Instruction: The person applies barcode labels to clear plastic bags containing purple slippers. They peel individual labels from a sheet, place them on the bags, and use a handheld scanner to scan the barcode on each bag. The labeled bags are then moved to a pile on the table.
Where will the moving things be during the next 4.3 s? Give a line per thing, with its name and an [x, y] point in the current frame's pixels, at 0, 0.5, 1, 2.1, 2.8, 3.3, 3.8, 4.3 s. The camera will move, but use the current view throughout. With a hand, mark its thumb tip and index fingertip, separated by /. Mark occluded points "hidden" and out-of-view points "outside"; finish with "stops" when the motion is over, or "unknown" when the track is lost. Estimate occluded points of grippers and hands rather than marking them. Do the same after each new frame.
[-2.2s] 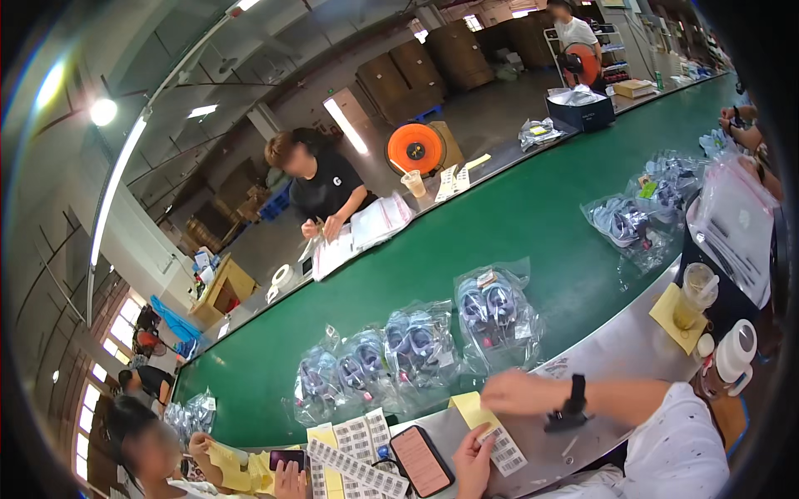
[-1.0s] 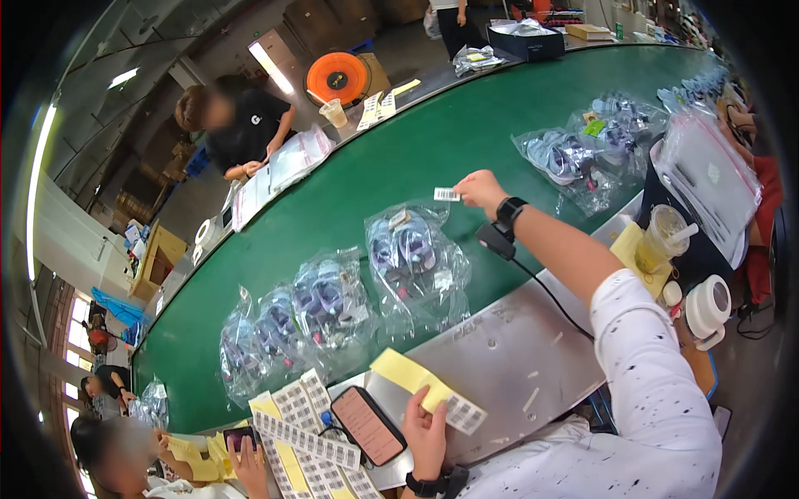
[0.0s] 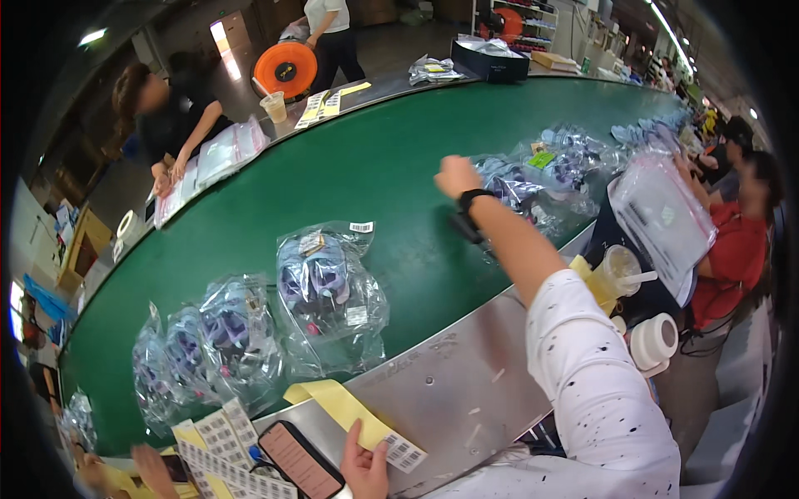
yellow barcode label strip: [353, 414] [358, 411] [347, 415] [341, 395] [356, 406] [358, 399] [366, 396] [359, 398]
bag of purple slippers: [509, 193] [445, 227] [349, 282] [349, 282] [349, 282] [342, 281] [306, 297] [306, 297]
bag of purple slippers with green tag: [562, 165] [562, 165] [562, 165] [562, 165] [562, 165] [562, 165] [538, 188] [417, 260]
white barcode label: hidden hidden hidden [337, 423] [345, 207] [347, 213] [340, 225] [340, 225]
left hand: [383, 446]/[359, 423] [392, 440]/[370, 420] [376, 441]/[366, 425] [385, 427]/[362, 403] [386, 436]/[368, 416] [390, 432]/[366, 410] [388, 419]/[356, 397] [375, 424]/[363, 406]
right hand: [446, 176]/[447, 172] [452, 211]/[458, 184] [387, 407]/[377, 392] [401, 374]/[408, 377] [356, 208]/[360, 210] [352, 220]/[365, 203] [541, 199]/[542, 192] [396, 399]/[384, 383]

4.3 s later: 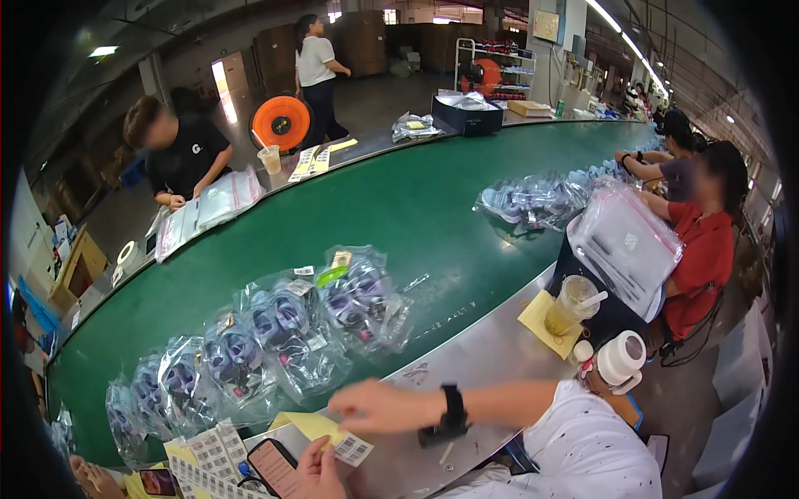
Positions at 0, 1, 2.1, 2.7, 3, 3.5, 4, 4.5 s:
yellow barcode label strip: [317, 428] [346, 419] [330, 419] [332, 417] [335, 417] [333, 417] [330, 414] [348, 423]
bag of purple slippers with green tag: [362, 299] [362, 299] [355, 306] [345, 314] [342, 317] [333, 318] stops
bag of purple slippers with brown and green tag: [518, 206] [518, 206] [518, 206] [518, 206] [518, 206] [492, 216] [342, 325] [322, 378]
white barcode label: hidden hidden [382, 230] [363, 247] [364, 257] [339, 253] hidden hidden
white barcode label: hidden hidden [378, 442] [380, 443] [382, 441] [381, 438] [377, 438] [398, 448]
left hand: [332, 453]/[322, 436] [373, 447]/[355, 425] [367, 447]/[343, 429] [368, 445]/[346, 427] [371, 445]/[348, 427] [372, 442]/[349, 424] [371, 439]/[349, 420] [388, 450]/[382, 437]
right hand: [346, 426]/[337, 412] [383, 441]/[388, 436] [386, 256]/[397, 235] [372, 246]/[372, 252] [370, 257]/[373, 256] [484, 218]/[484, 210] [370, 335]/[358, 323] [403, 435]/[394, 427]

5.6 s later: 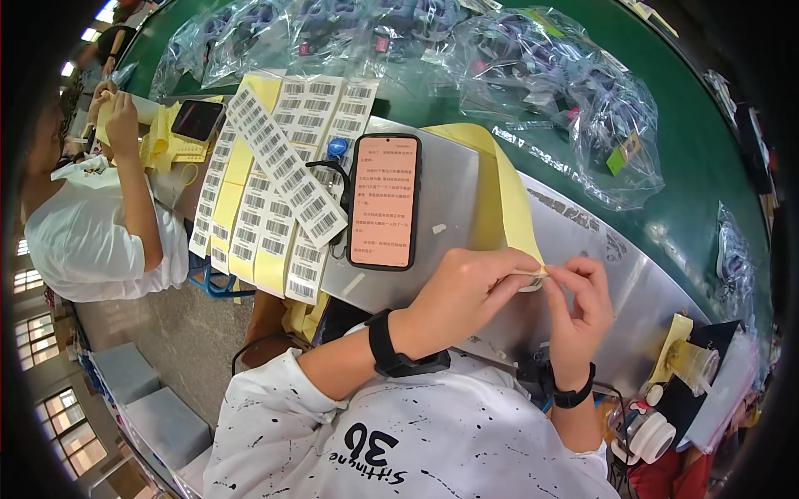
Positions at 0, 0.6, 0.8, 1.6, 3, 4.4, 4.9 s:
yellow barcode label strip: [509, 193] [512, 189] [502, 178] [488, 200] [497, 211] hidden hidden
bag of purple slippers with brown and green tag: [612, 135] [612, 135] [612, 135] [564, 111] stops
white barcode label: [531, 283] [526, 277] [602, 269] [676, 84] [642, 97] stops
left hand: [525, 278]/[533, 264] [513, 273]/[527, 234] [497, 268]/[507, 233] [472, 264]/[483, 246] [494, 304]/[498, 296] [326, 238]/[321, 212] [328, 244]/[324, 217]
right hand: [548, 282]/[553, 270] [552, 288]/[557, 290] [610, 277]/[617, 278] [612, 87]/[628, 91] [641, 100]/[643, 85] [599, 261]/[590, 253] [595, 260]/[585, 252]

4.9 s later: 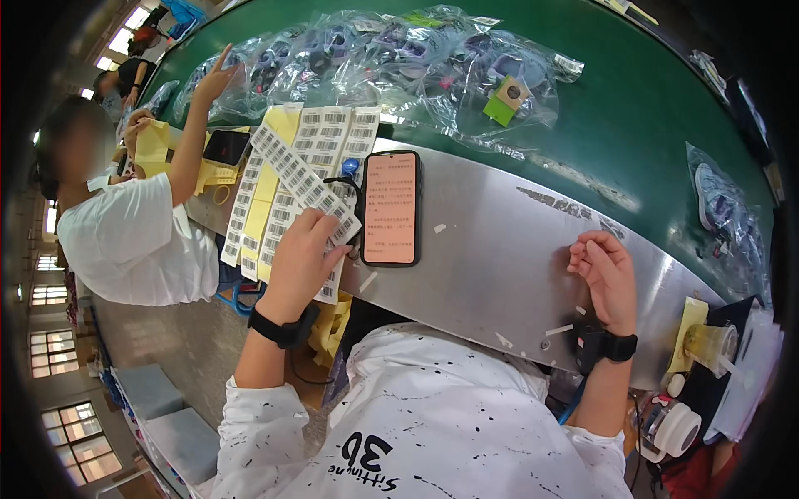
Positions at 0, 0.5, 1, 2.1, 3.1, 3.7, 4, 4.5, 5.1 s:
long barcode label strip: hidden [307, 220] [545, 283] [528, 294] [517, 303] [538, 297] [535, 282] [530, 285] [536, 278]
bag of purple slippers: [724, 215] [724, 215] [724, 215] [724, 215] [724, 215] [724, 215] [724, 215] [724, 215] [682, 172]
white barcode label: hidden hidden hidden hidden hidden [542, 232] [556, 244] [644, 77] [641, 85]
left hand: [340, 247]/[335, 223] [302, 228]/[296, 228] [513, 394]/[516, 384] [552, 239]/[550, 238] [534, 239]/[543, 226] [535, 248]/[546, 217] [523, 223]/[529, 192] [517, 222]/[524, 197] [520, 230]/[527, 204]
right hand: [593, 243]/[583, 237] [594, 241]/[584, 236] [566, 245]/[532, 240] [559, 270]/[546, 258] [561, 243]/[561, 236] [566, 238]/[568, 236] [580, 249]/[578, 238] [653, 135]/[660, 96] [692, 150]/[703, 153]

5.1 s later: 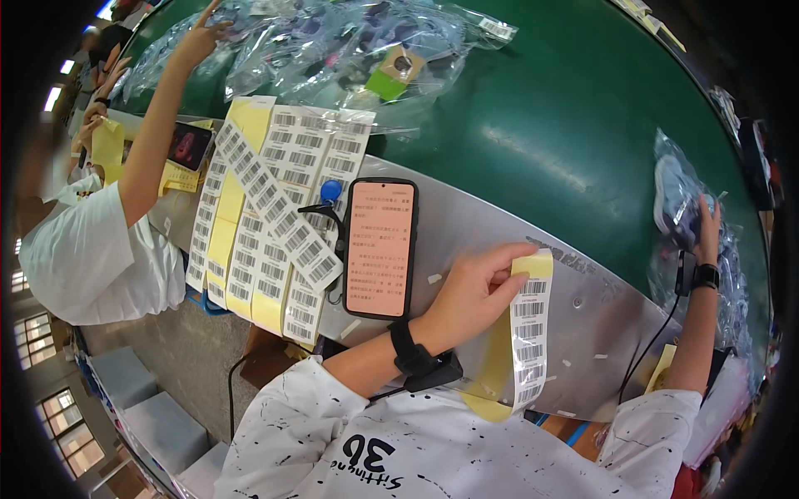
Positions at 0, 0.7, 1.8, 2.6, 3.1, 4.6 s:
long barcode label strip: [529, 334] [508, 334] [508, 338] [515, 334] [513, 331] [523, 334]
bag of purple slippers: [684, 212] [590, 164] [585, 145] [589, 140] [500, 48] [500, 48]
bag of purple slippers: hidden [711, 236] [711, 236] [711, 236] [711, 236] [599, 153]
white barcode label: [679, 131] [672, 124] [642, 118] [649, 123] [584, 52] [584, 52]
left hand: [520, 280]/[531, 250] [498, 279]/[505, 252] [494, 284]/[500, 256] [508, 285]/[517, 256] [504, 276]/[512, 247] [516, 281]/[528, 253]
right hand: [698, 192]/[707, 193] [651, 126]/[658, 132] [637, 117]/[640, 122] [642, 137]/[642, 129] [647, 137]/[648, 133] [651, 127]/[643, 128]

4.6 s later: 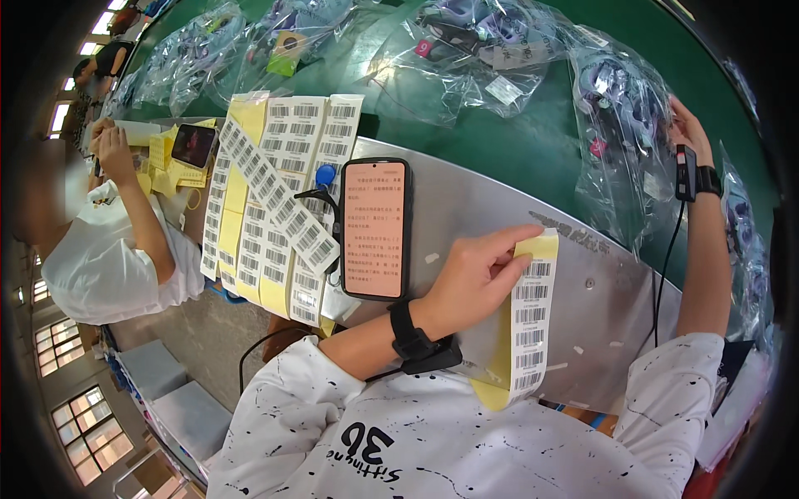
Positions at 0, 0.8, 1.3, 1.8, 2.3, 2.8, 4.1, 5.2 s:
long barcode label strip: [532, 318] [525, 336] [523, 334] [567, 311] [546, 319] [549, 322] [543, 347] [542, 352]
bag of purple slippers: [622, 125] [620, 112] [620, 112] [620, 112] [620, 112] [581, 106] [579, 73] [579, 73]
white barcode label: hidden hidden hidden hidden [716, 80] [685, 83] [688, 54] [688, 54]
left hand: [525, 261]/[539, 231] [541, 282]/[552, 265] [520, 280]/[529, 259] [556, 251]/[551, 191] [537, 279]/[535, 224] [541, 282]/[542, 226] [555, 278]/[565, 253] [550, 282]/[558, 257]
right hand: [674, 98]/[666, 99] [569, 284]/[574, 259] [558, 287]/[565, 281] [609, 223]/[619, 221] [688, 91]/[690, 96] [666, 87]/[671, 88] [589, 273]/[596, 245] [586, 275]/[591, 268]

